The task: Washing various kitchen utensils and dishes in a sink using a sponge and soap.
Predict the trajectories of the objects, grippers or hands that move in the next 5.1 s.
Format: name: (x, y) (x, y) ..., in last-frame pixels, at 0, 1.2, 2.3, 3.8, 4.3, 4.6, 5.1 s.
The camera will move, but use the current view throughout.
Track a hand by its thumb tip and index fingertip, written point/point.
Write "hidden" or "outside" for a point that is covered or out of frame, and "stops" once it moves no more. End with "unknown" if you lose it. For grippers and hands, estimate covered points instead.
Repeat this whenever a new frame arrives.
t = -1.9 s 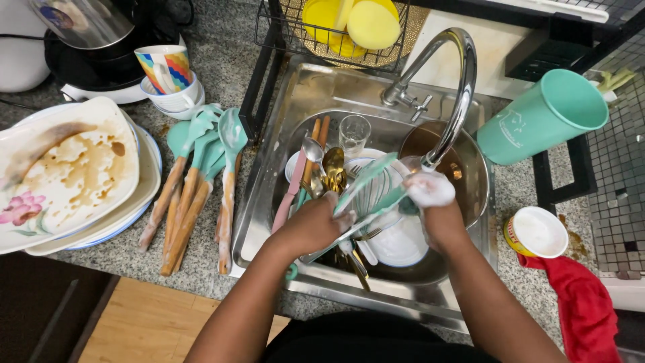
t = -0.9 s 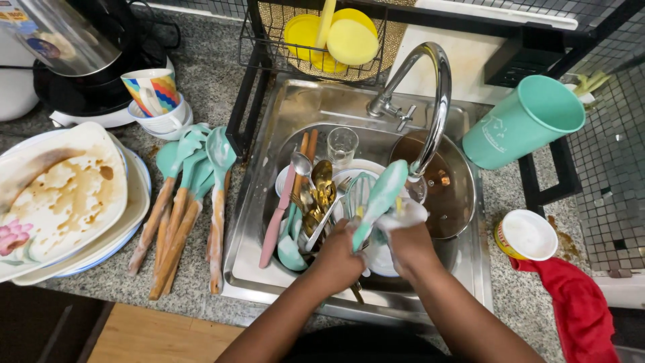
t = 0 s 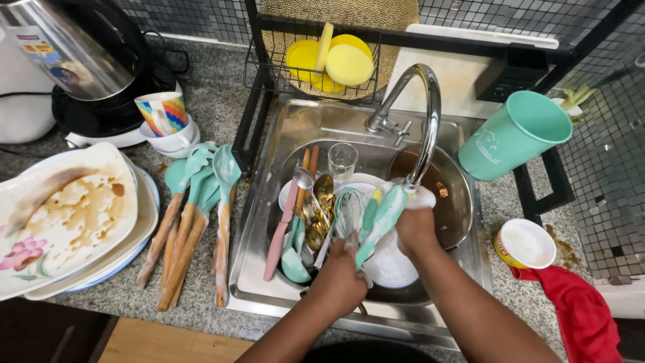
mint green silicone-tipped tongs: (373, 234) (368, 234) (359, 232) (390, 237) (379, 227) (390, 230) (394, 237)
soapy yellow and green sponge: (383, 198) (374, 203) (390, 209) (419, 202) (408, 216) (391, 240) (398, 209)
left hand: (356, 273)/(352, 235) (360, 269)/(356, 234) (367, 247)/(362, 243) (377, 272)/(377, 235) (377, 262)/(371, 259) (380, 267)/(375, 246) (373, 274)/(372, 242)
right hand: (390, 194)/(387, 189) (379, 200)/(386, 188) (393, 190)/(393, 192) (432, 191)/(424, 187) (421, 214)/(417, 205) (391, 224)/(385, 218) (408, 202)/(403, 197)

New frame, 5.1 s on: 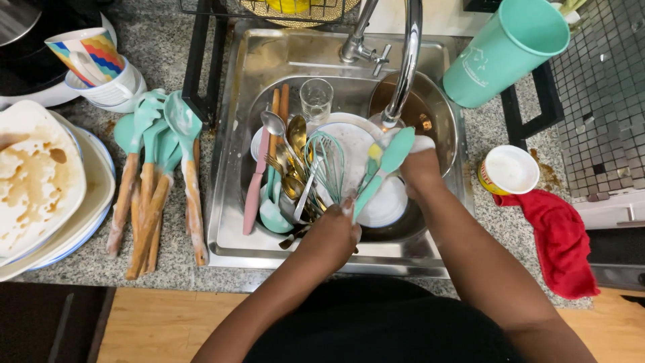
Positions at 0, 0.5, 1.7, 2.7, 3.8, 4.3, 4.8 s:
mint green silicone-tipped tongs: (373, 184) (369, 178) (357, 196) (359, 198) (359, 195) (358, 174) (356, 176)
soapy yellow and green sponge: (377, 153) (373, 168) (389, 155) (416, 134) (402, 137) (364, 184) (357, 203)
left hand: (353, 224)/(350, 191) (355, 216)/(350, 204) (349, 202)/(354, 215) (347, 204)/(351, 219) (344, 202)/(349, 217) (337, 183)/(337, 227) (334, 182)/(352, 205)
right hand: (388, 145)/(382, 140) (379, 163)/(370, 155) (397, 151)/(389, 146) (402, 139)/(401, 129) (395, 144)/(393, 138) (362, 195)/(362, 183) (359, 210)/(355, 198)

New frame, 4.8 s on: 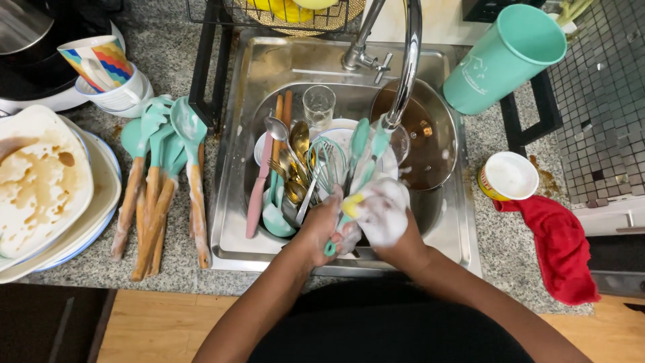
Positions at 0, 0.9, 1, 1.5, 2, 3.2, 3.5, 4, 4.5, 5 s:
mint green silicone-tipped tongs: (359, 179) (365, 166) (368, 169) (378, 187) (381, 187) (347, 185) (218, 136) (141, 145) (140, 146) (167, 169)
soapy yellow and green sponge: (359, 206) (349, 212) (354, 207) (422, 141) (424, 138) (352, 179) (308, 170) (262, 172) (360, 151) (408, 162)
left hand: (337, 186)/(355, 208) (365, 218)/(366, 206) (366, 228)/(361, 200) (367, 225)/(351, 208) (369, 218)/(353, 199) (341, 224)/(312, 183) (241, 189)/(211, 170) (161, 171)/(137, 157) (194, 167)/(144, 131) (319, 176)/(323, 157)
right hand: (361, 213)/(357, 201) (357, 213)/(358, 205) (366, 199)/(365, 191) (420, 142)/(423, 142) (423, 141)/(426, 139) (371, 161)/(355, 161) (304, 182)/(288, 147) (253, 178)/(249, 158) (358, 148)/(351, 140) (409, 138)/(405, 138)

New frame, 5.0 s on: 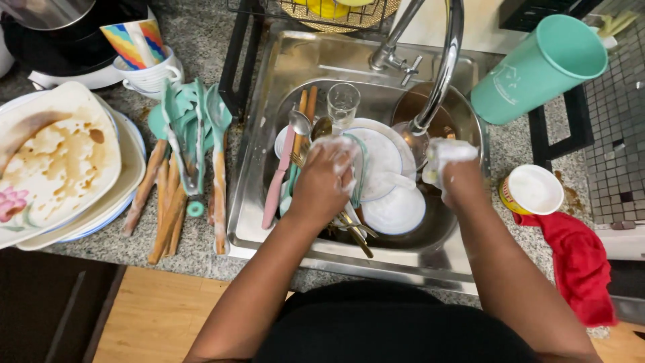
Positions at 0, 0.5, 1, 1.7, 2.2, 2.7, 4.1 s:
soapy yellow and green sponge: (435, 163) (387, 162) (373, 196) (426, 167) (371, 155) (361, 166) (448, 148)
mint green whisk with wooden handle: (355, 173) (354, 172) (354, 168) (376, 138) (349, 150) (342, 155) (390, 181)
left hand: (348, 169)/(354, 150) (372, 217)/(381, 203) (348, 198)/(348, 182) (367, 197)/(367, 157) (346, 172)/(351, 175) (345, 181)/(350, 172) (382, 201)/(378, 196)
right hand: (440, 139)/(435, 139) (380, 156)/(375, 155) (359, 193)/(364, 188) (415, 154)/(423, 141) (367, 155)/(369, 141) (367, 188)/(367, 178) (442, 154)/(448, 142)

